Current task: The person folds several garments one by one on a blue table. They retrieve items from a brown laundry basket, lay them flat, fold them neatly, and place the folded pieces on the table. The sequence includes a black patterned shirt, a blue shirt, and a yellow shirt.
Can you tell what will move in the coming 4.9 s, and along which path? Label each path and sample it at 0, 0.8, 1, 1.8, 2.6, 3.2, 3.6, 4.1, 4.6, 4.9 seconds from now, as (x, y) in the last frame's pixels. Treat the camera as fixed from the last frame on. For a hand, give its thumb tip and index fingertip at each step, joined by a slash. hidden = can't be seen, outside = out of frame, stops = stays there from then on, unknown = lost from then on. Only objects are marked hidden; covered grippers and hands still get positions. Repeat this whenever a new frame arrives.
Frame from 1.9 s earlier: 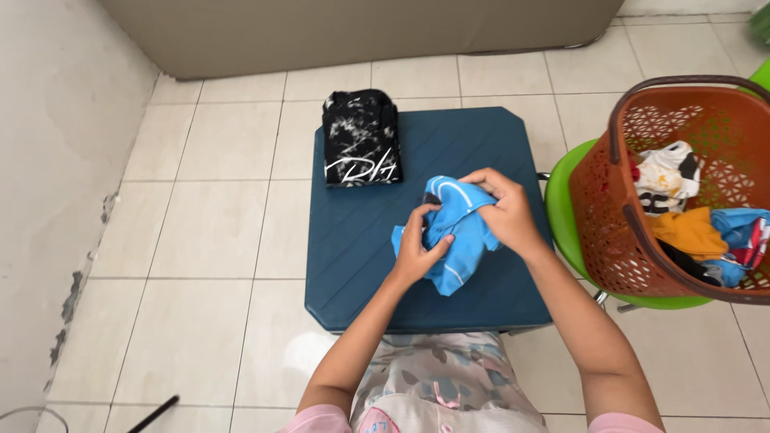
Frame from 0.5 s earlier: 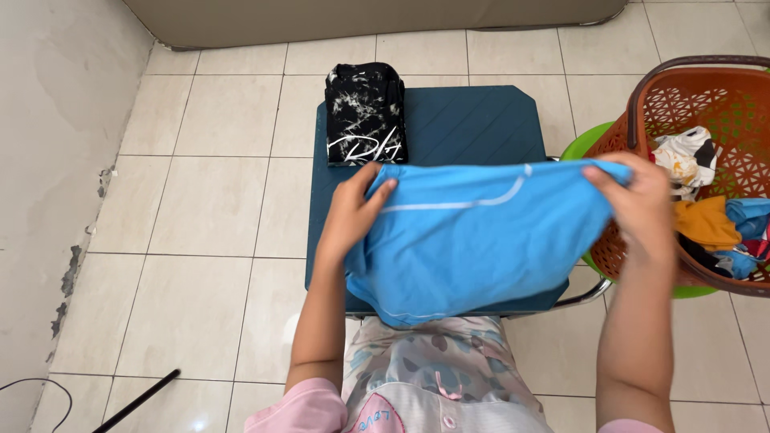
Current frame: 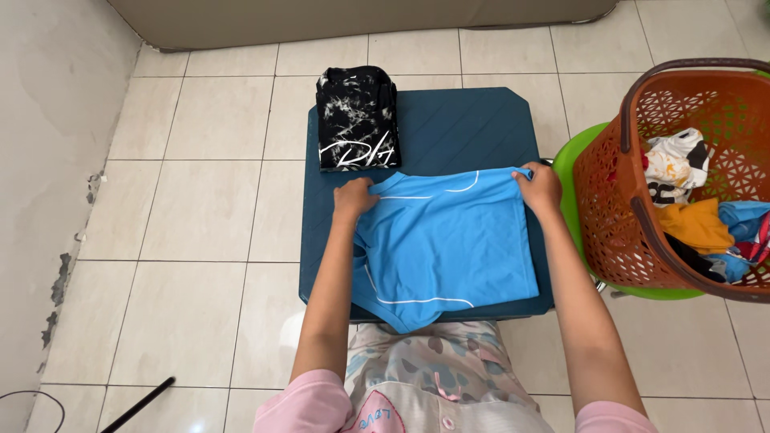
blue T-shirt with white piping: (445, 244) (434, 229) (434, 229) (434, 229) (426, 233) (429, 231) (429, 227) stops
left hand: (377, 197)/(370, 182) (430, 232)/(427, 206) (420, 232)/(412, 206) (351, 247)/(342, 250) (411, 312)/(401, 297) (398, 294)/(399, 282) (398, 289)/(395, 279) (404, 290)/(401, 282) (402, 294)/(399, 286) (387, 298)/(397, 281)
right hand: (513, 173)/(521, 172) (435, 229)/(440, 203) (461, 226)/(468, 199) (485, 229)/(496, 203) (466, 294)/(468, 270) (457, 280)/(463, 273) (426, 283)/(426, 272) (421, 286)/(424, 275) (502, 282)/(502, 274) (534, 289)/(526, 280)

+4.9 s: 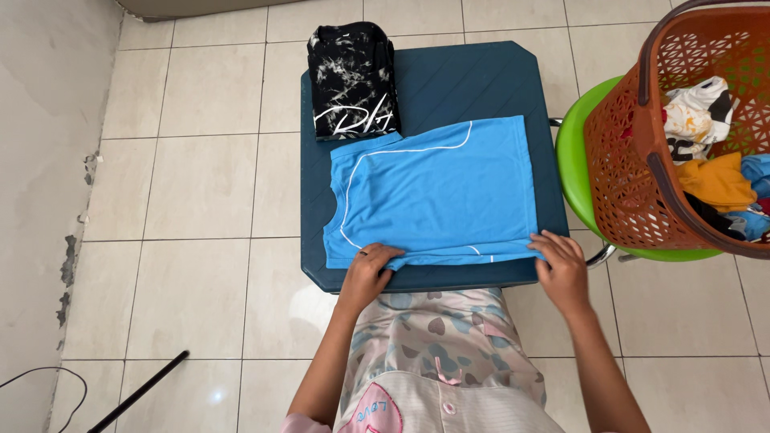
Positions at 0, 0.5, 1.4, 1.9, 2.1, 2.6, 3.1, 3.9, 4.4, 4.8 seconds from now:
blue T-shirt with white piping: (434, 195) (444, 212) (438, 199) stops
left hand: (389, 270)/(399, 253) (393, 274)/(393, 264) (351, 222)/(346, 215) (360, 222)/(356, 211) (421, 237)/(434, 218) (429, 242)/(413, 204) (444, 246)/(447, 219) (422, 194)/(414, 165) (365, 178)/(369, 145) (359, 167)/(365, 159)
right hand: (541, 256)/(532, 247) (563, 280)/(554, 270) (537, 208)/(544, 209) (528, 214)/(549, 203) (446, 237)/(454, 207) (499, 230)/(517, 202) (458, 250)/(458, 225) (456, 200)/(456, 172) (501, 151)/(499, 123) (507, 151)/(510, 142)

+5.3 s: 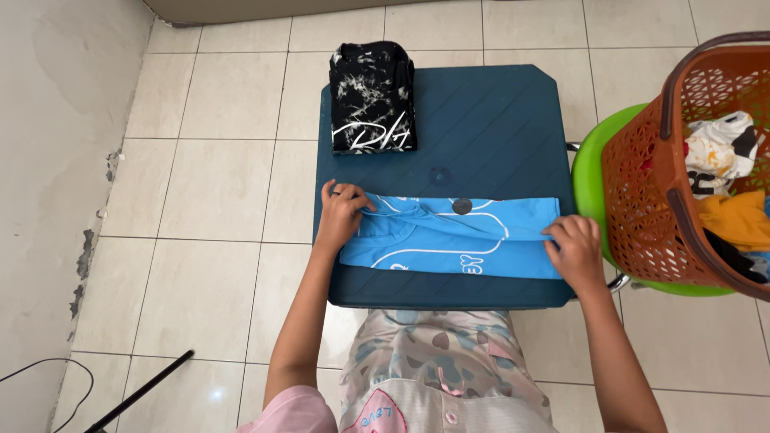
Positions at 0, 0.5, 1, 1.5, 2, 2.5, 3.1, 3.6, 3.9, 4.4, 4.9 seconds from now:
blue T-shirt with white piping: (452, 236) (453, 236) (470, 243) stops
blue shorts with cartoon print: outside outside outside outside outside outside outside outside (748, 213) outside outside
left hand: (357, 210)/(370, 208) (391, 227)/(401, 203) (428, 236)/(432, 224) (420, 223)/(404, 192) (402, 230)/(365, 192) (472, 216)/(457, 178) (695, 237)/(733, 194) (730, 237)/(763, 195) (724, 242)/(753, 196) (768, 225)/outside outside
right hand: (546, 241)/(547, 235) (528, 244)/(524, 229) (478, 237)/(474, 211) (479, 225)/(484, 198) (521, 220)/(539, 198) (545, 232)/(554, 209) outside outside outside/(767, 211) outside outside

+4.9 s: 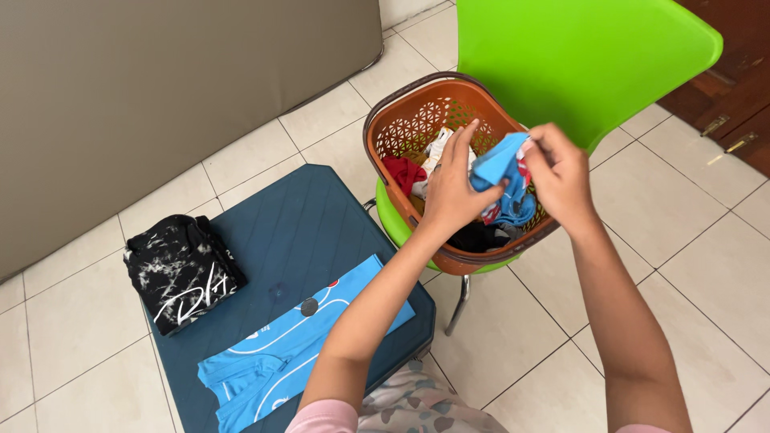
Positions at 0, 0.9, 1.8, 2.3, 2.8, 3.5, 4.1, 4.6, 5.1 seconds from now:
blue shorts with cartoon print: (505, 178) (422, 206) (288, 320) (283, 335) (286, 339) (290, 337) (284, 335) (294, 315) (294, 320)
left hand: (503, 186)/(472, 121) (394, 215)/(399, 206) (249, 315)/(246, 305) (220, 347)/(195, 343) (261, 362)/(253, 383) (264, 381)/(253, 360) (247, 363)/(243, 350) (238, 352)/(242, 341) (289, 290)/(257, 252)
right hand: (527, 141)/(523, 145) (455, 117)/(450, 118) (292, 246)/(289, 244) (315, 279)/(310, 269) (316, 308)/(324, 294) (318, 309)/(325, 298) (312, 280)/(316, 277) (314, 249)/(315, 241) (312, 279)/(296, 261)

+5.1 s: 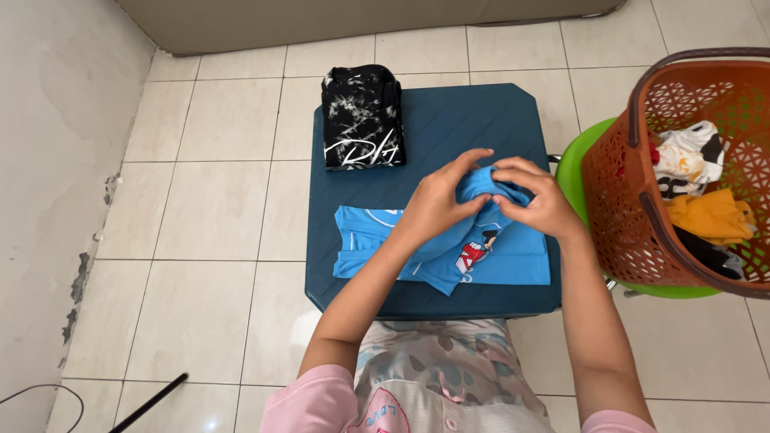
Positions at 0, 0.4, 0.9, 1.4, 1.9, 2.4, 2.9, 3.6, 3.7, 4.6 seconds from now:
blue shorts with cartoon print: (467, 229) (465, 228) (465, 227) (449, 230) (447, 225) (458, 213) (494, 217) (480, 215) (484, 217) (499, 215)
left hand: (489, 198)/(488, 147) (480, 191)/(488, 161) (474, 197)/(472, 171) (463, 209)/(465, 151) (453, 190)/(461, 140) (450, 148)/(451, 122) (439, 138)/(449, 128) (475, 183)/(494, 116) (472, 190)/(498, 125) (522, 178)/(549, 141)
right hand: (496, 202)/(494, 177) (497, 212)/(507, 195) (497, 212)/(507, 196) (463, 247)/(471, 235) (457, 248)/(465, 235) (473, 258)/(492, 251) (548, 214)/(557, 179) (490, 250)/(478, 229) (498, 239)/(499, 219) (537, 182)/(565, 149)

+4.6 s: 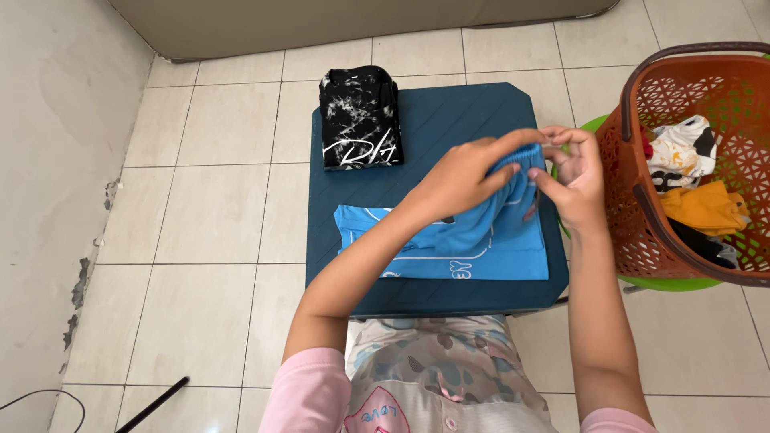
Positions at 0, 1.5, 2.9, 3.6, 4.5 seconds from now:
blue shorts with cartoon print: (493, 207) (497, 175) (444, 249) stops
left hand: (514, 170)/(540, 132) (451, 105)/(438, 72) (376, 210)/(369, 205) (377, 216)/(368, 210) (419, 233)/(400, 203)
right hand: (530, 175)/(556, 141) (550, 202)/(564, 197) (498, 216)/(504, 214) (503, 211)/(501, 208) (464, 226)/(471, 198)

